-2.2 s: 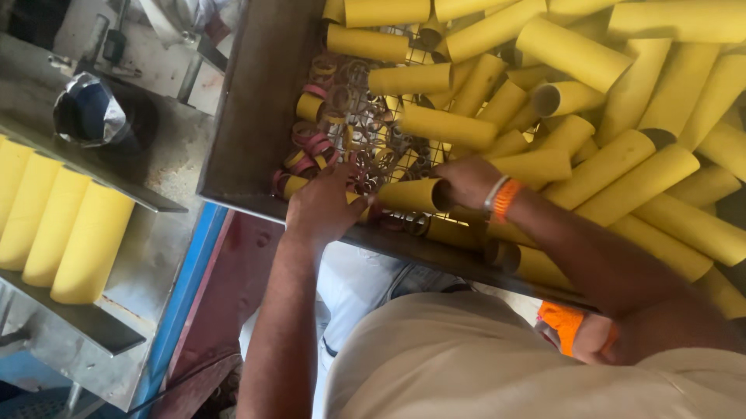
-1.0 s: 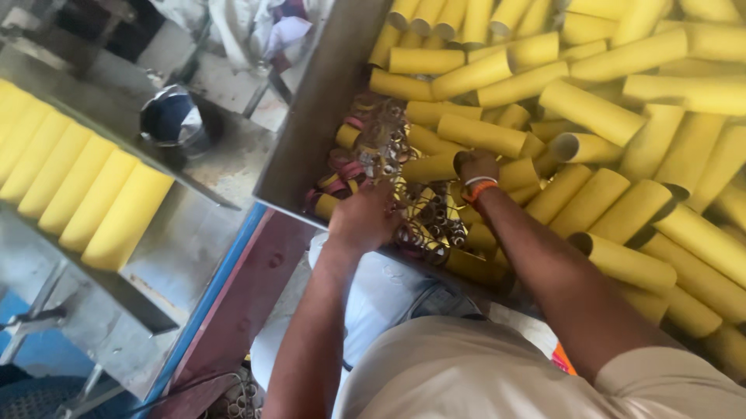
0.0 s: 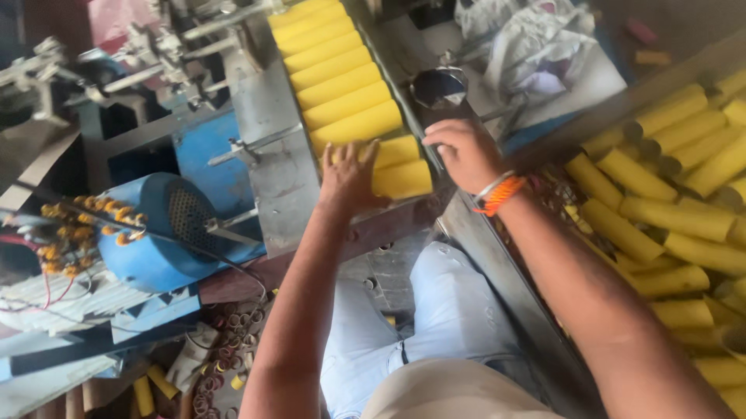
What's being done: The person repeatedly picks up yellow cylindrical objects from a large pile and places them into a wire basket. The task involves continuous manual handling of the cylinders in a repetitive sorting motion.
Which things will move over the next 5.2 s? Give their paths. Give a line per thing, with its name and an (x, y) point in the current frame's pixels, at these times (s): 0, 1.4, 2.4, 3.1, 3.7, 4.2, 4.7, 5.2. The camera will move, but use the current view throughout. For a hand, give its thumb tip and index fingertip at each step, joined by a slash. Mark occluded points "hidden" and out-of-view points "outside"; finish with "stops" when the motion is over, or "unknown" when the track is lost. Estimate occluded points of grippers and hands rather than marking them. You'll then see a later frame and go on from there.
pair of yellow cardboard tubes: (394, 166) (337, 89) stops
pair of yellow cardboard tubes: hidden (600, 216) (392, 159) (356, 139) stops
pair of yellow cardboard tubes: hidden hidden hidden hidden (607, 299) (591, 201) (415, 164) (388, 163)
left hand: (390, 205)/(373, 134) (563, 261)/(567, 236) (384, 207)/(362, 141) (533, 261)/(535, 232) (528, 261)/(530, 229) (516, 220)/(507, 223) (403, 203)/(364, 156) (379, 210)/(357, 144)
right hand: (446, 148)/(431, 137) (637, 223)/(657, 202) (523, 163)/(527, 149) (574, 301)/(599, 291) (640, 301)/(650, 291) (646, 208)/(646, 197) (467, 136)/(467, 114) (512, 159)/(516, 150)

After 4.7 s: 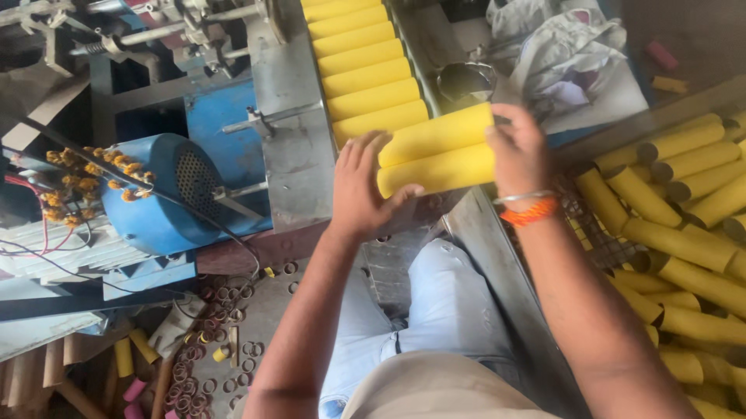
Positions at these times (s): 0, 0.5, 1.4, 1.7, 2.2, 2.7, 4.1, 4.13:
pair of yellow cardboard tubes: (436, 151) (403, 152) (376, 124) stops
pair of yellow cardboard tubes: hidden hidden (610, 291) (582, 288) (585, 256) (554, 167) (374, 126) (374, 126)
left hand: (420, 188)/(388, 137) (389, 198)/(376, 131) (521, 263)/(511, 242) (520, 252)/(503, 251) (527, 255)/(510, 247) (449, 229)/(446, 198) (526, 236)/(527, 215) (525, 232)/(528, 212)
right hand: (486, 132)/(488, 111) (526, 160)/(530, 152) (572, 277)/(581, 256) (618, 299)/(640, 301) (628, 259)/(644, 249) (636, 161)/(656, 132) (568, 271)/(581, 257) (568, 268)/(576, 256)

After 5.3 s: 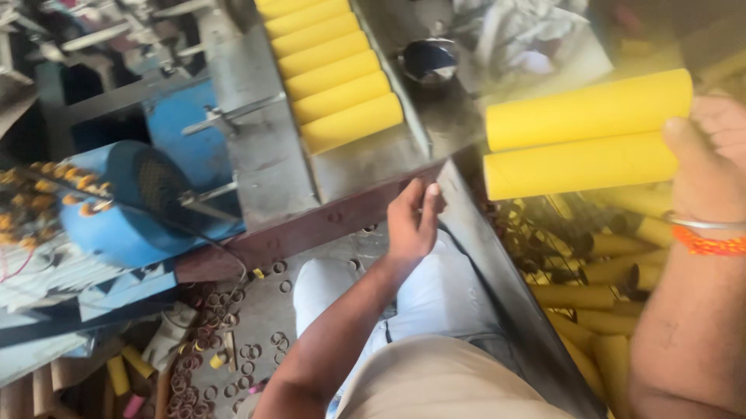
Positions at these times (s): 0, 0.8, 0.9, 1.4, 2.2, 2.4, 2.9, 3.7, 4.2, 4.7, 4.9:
pair of yellow cardboard tubes: (585, 134) (371, 139) (374, 139) (334, 105) stops
pair of yellow cardboard tubes: hidden hidden hidden hidden (640, 264) (584, 271) (622, 161) (360, 132) (361, 141) (328, 100) (328, 100)
left hand: (434, 185)/(429, 199) (368, 180)/(345, 116) (367, 184)/(344, 118) (510, 232)/(517, 189) (502, 241)/(509, 207) (508, 243)/(506, 211) (505, 219)/(502, 216) (376, 173)/(343, 102) (360, 181)/(346, 120) (504, 225)/(502, 197) (508, 221)/(503, 199)
right hand: (662, 130)/(658, 108) (431, 119)/(434, 113) (498, 136)/(503, 125) (570, 282)/(583, 272) (676, 269)/(686, 262) (626, 264)/(624, 264) (691, 171)/(703, 149) (383, 114)/(387, 110) (564, 180)/(570, 174) (504, 235)/(508, 214) (492, 232)/(495, 216)

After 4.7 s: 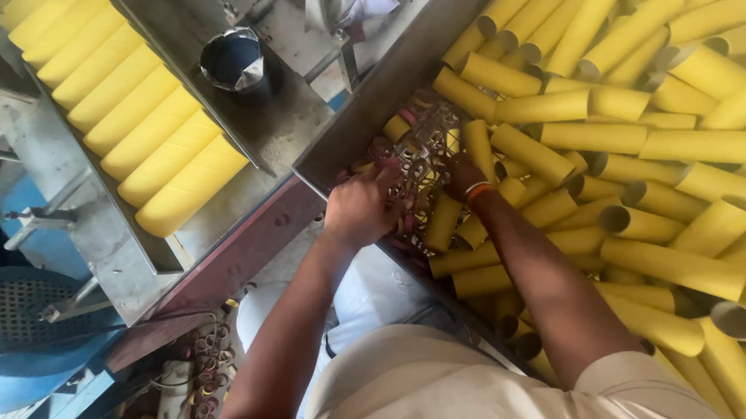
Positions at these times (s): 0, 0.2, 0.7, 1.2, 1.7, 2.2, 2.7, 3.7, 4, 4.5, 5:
pair of yellow cardboard tubes: hidden hidden (471, 177) (470, 166) (221, 164) (228, 173) (165, 174) stops
pair of yellow cardboard tubes: hidden hidden hidden hidden hidden hidden (530, 154) (516, 124) (452, 103) (226, 189) (233, 178)
left hand: (408, 204)/(399, 174) (408, 201)/(398, 178) (411, 198)/(397, 179) (414, 200)/(403, 177) (262, 203)/(198, 157) (248, 210)/(214, 176) (432, 227)/(425, 194) (431, 220)/(425, 201) (393, 256)/(390, 241) (258, 238)/(163, 187) (256, 219)/(196, 162)
right hand: (442, 185)/(439, 161) (430, 186)/(429, 166) (464, 125)/(461, 106) (494, 127)/(487, 124) (267, 106)/(245, 75) (358, 112)/(358, 92) (551, 168)/(579, 149) (563, 118)/(585, 92) (534, 89)/(555, 43) (247, 146)/(225, 122) (401, 138)/(400, 126)

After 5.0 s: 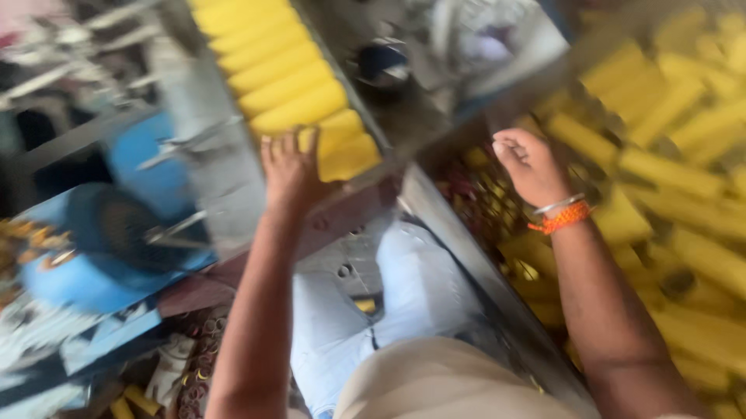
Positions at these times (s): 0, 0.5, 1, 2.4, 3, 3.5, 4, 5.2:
pair of yellow cardboard tubes: (340, 145) (293, 121) stops
pair of yellow cardboard tubes: hidden (549, 194) (525, 197) (328, 154) (326, 152) (290, 123) stops
pair of yellow cardboard tubes: hidden hidden hidden hidden hidden (518, 154) (530, 150) (341, 148)
left hand: (347, 186)/(318, 124) (493, 214)/(492, 179) (490, 216)/(487, 191) (349, 193)/(291, 131) (372, 173)/(352, 123) (490, 217)/(470, 201) (494, 211)/(473, 196) (368, 194)/(321, 116)
right hand: (497, 146)/(496, 137) (543, 241)/(556, 229) (524, 223)/(536, 203) (368, 115)/(358, 100) (536, 171)/(538, 162) (535, 175)/(541, 153) (499, 147)/(498, 139) (370, 121)/(361, 96)

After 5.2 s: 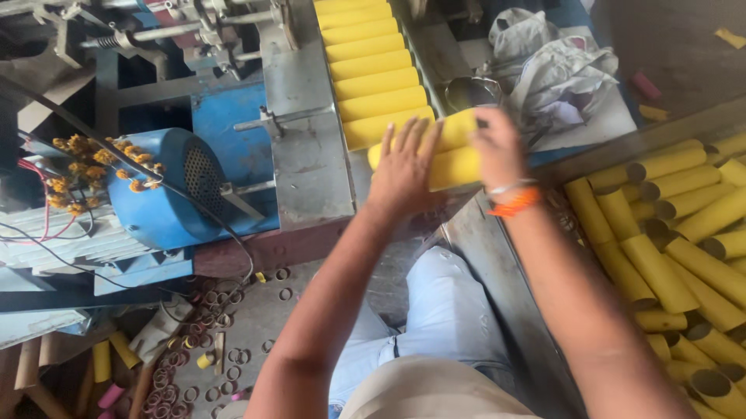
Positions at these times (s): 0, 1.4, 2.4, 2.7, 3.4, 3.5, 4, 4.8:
pair of yellow cardboard tubes: (441, 151) (392, 117) stops
pair of yellow cardboard tubes: hidden (626, 264) (581, 179) (485, 162) (414, 164) (413, 155) (394, 129) (394, 129)
left hand: (452, 199)/(439, 118) (553, 261)/(543, 247) (483, 227)/(482, 229) (452, 218)/(430, 177) (400, 218)/(393, 138) (419, 209)/(412, 133) (537, 256)/(534, 232) (549, 254)/(543, 231)
right hand: (471, 136)/(470, 113) (616, 284)/(664, 299) (656, 181)/(676, 153) (546, 150)/(555, 120) (559, 187)/(562, 181) (579, 231)/(580, 225) (520, 284)/(538, 262) (569, 238)/(577, 234)

